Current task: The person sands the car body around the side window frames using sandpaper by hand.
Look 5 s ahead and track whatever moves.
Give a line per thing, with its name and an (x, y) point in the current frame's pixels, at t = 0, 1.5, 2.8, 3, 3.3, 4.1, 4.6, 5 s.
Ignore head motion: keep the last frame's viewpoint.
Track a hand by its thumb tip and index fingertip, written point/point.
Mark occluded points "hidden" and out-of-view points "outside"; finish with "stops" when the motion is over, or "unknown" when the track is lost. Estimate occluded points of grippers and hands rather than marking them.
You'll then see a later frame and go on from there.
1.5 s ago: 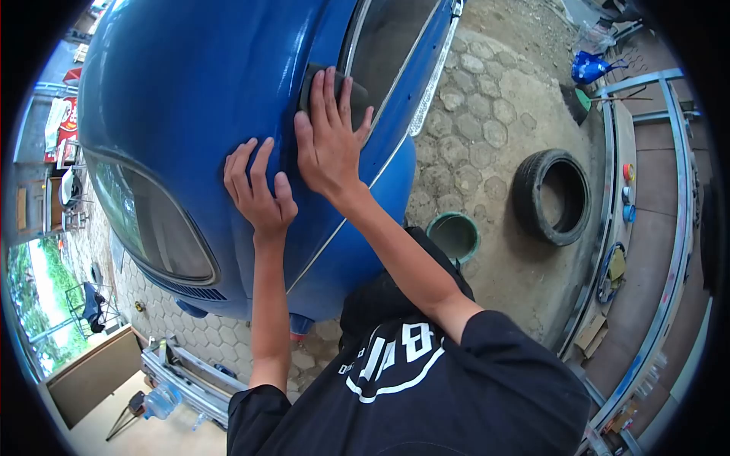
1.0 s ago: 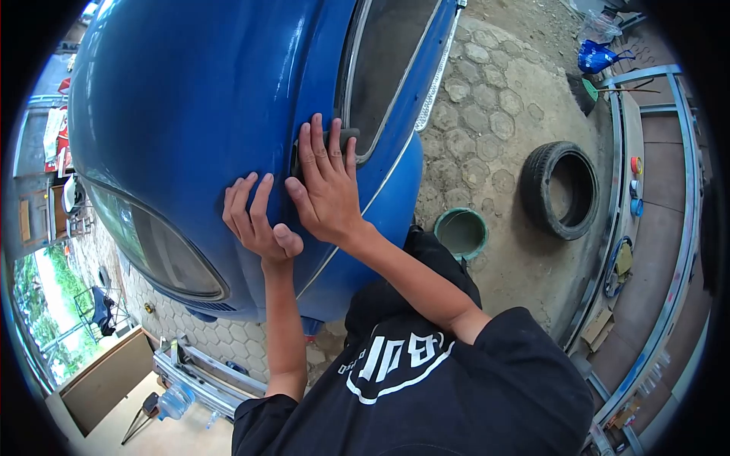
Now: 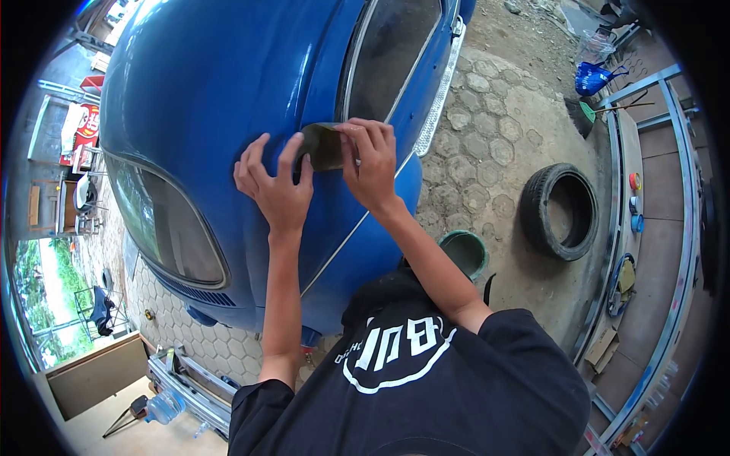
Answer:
dark gray sandpaper: (326, 146) (335, 115) (332, 120) (329, 115) (346, 128) (357, 175) (384, 112) (322, 105)
left hand: (304, 155)/(295, 134) (284, 175)/(281, 149) (286, 174)/(284, 153) (284, 176)/(284, 155) (278, 171)/(278, 152) (337, 173)/(335, 161) (305, 170)/(300, 160) (276, 162)/(277, 148)
right hand: (348, 135)/(343, 126) (321, 156)/(325, 126) (305, 157)/(307, 127) (322, 126)/(331, 100) (339, 141)/(354, 128) (366, 174)/(370, 159) (386, 116)/(387, 98) (316, 139)/(312, 106)

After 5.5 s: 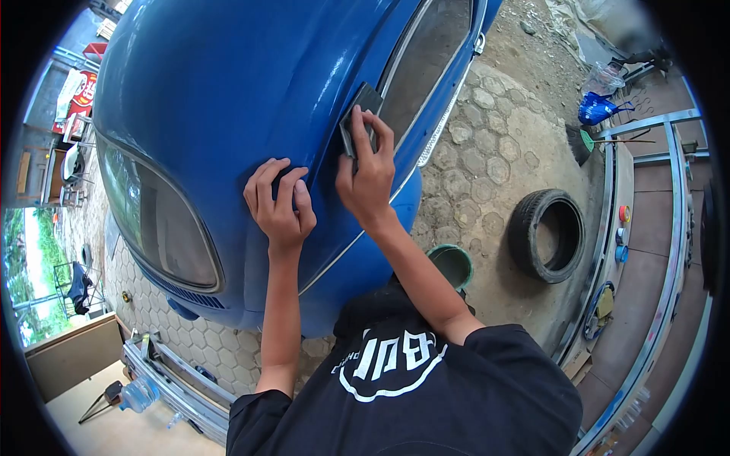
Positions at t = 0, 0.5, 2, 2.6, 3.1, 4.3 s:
dark gray sandpaper: (359, 117) (350, 131) (345, 142) (372, 80) (330, 181) (356, 121)
left hand: (295, 182)/(300, 169) (300, 182)/(303, 171) (291, 185)/(302, 157) (292, 177)/(305, 147) stops
right hand: (354, 145)/(361, 105) (328, 165)/(339, 130) (325, 179)/(335, 143) (344, 118)/(362, 81) (312, 216)/(315, 183) (327, 167)/(338, 128)

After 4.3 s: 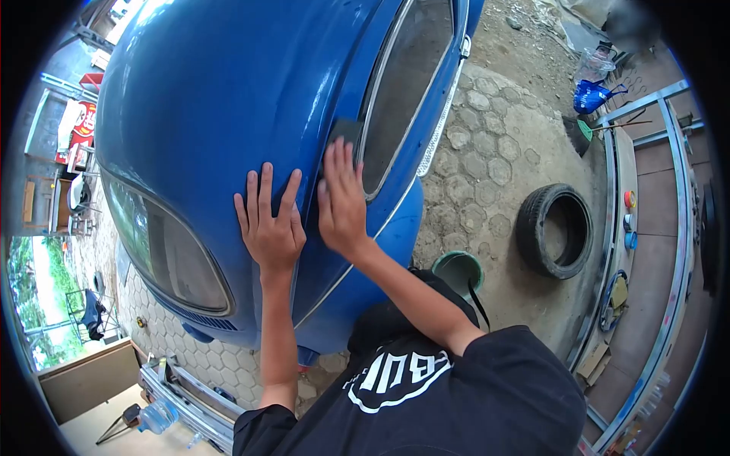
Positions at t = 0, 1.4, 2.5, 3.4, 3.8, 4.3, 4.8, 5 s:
dark gray sandpaper: (343, 144) (364, 71) (377, 40) (349, 112) (337, 165) (327, 208) (344, 129) (345, 126)
right hand: (321, 191)/(327, 152) (344, 101)/(358, 67) (362, 57)/(372, 33) (329, 150)/(339, 111) (316, 209)/(322, 172) (317, 244)/(314, 213) (322, 173)/(332, 133) unknown

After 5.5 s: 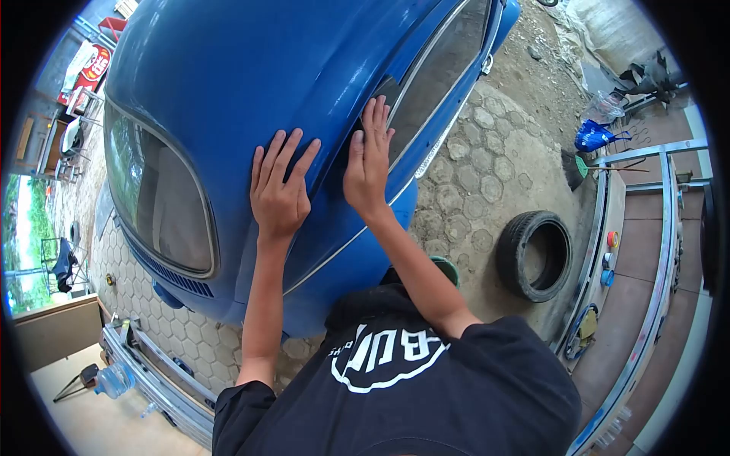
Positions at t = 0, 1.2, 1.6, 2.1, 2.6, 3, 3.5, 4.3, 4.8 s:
dark gray sandpaper: (382, 100) (364, 136) (346, 164) (348, 164) (381, 97) (376, 106) (370, 116) (374, 117) (376, 111)
left hand: (294, 170)/(316, 141) (298, 164)/(326, 145) (286, 168)/(306, 142) (278, 167)/(294, 147) (278, 170)/(293, 152) (279, 170)/(295, 154) (279, 169)/(295, 152) (278, 170)/(295, 158) (281, 169)/(298, 158)
right hand: (350, 145)/(365, 109) (338, 171)/(350, 137) (325, 197)/(334, 164) (330, 197)/(337, 164) (351, 134)/(370, 100) unknown

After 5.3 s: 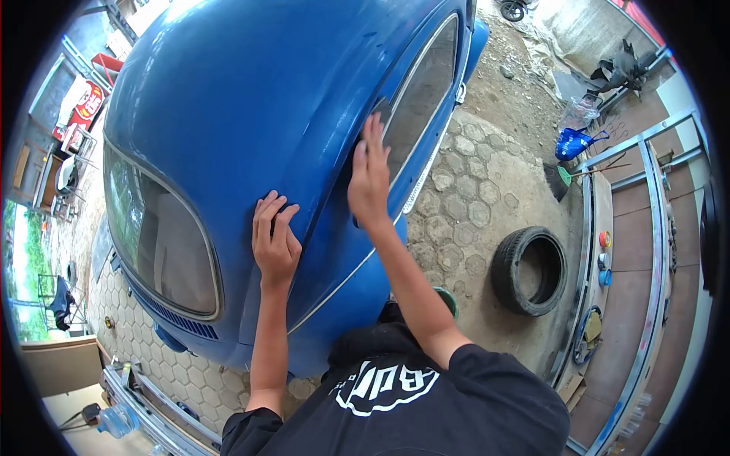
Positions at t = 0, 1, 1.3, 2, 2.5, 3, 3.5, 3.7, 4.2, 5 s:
dark gray sandpaper: (378, 116) (341, 206) (357, 166) (358, 160) (354, 172) (348, 182) (382, 113) (362, 154) (384, 103) (383, 110)
right hand: (360, 145)/(371, 117) (321, 238)/(327, 207) (329, 209)/(342, 175) (330, 199)/(345, 165) (330, 208)/(342, 174) (325, 218)/(335, 184) (357, 149)/(370, 120) (339, 187)/(349, 155) (367, 129)/(378, 102) (364, 134)/(376, 108)

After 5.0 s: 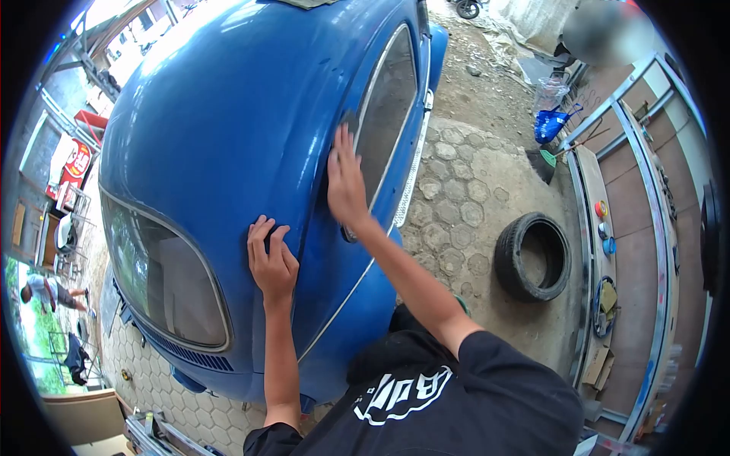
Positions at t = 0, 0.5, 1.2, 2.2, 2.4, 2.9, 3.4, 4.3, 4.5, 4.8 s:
dark gray sandpaper: (347, 128) (360, 98) (368, 73) (374, 64) (385, 44) (444, 145) (481, 131) (425, 15) (404, 15) (405, 13)
right hand: (333, 152)/(342, 127) (343, 122)/(351, 100) (364, 92)/(362, 70) (365, 75)/(367, 62) (373, 56)/(376, 45) (454, 138)/(446, 152) (485, 124)/(484, 136) (429, 23)/(423, 16) (400, 28)/(399, 16) (395, 26)/(398, 14)

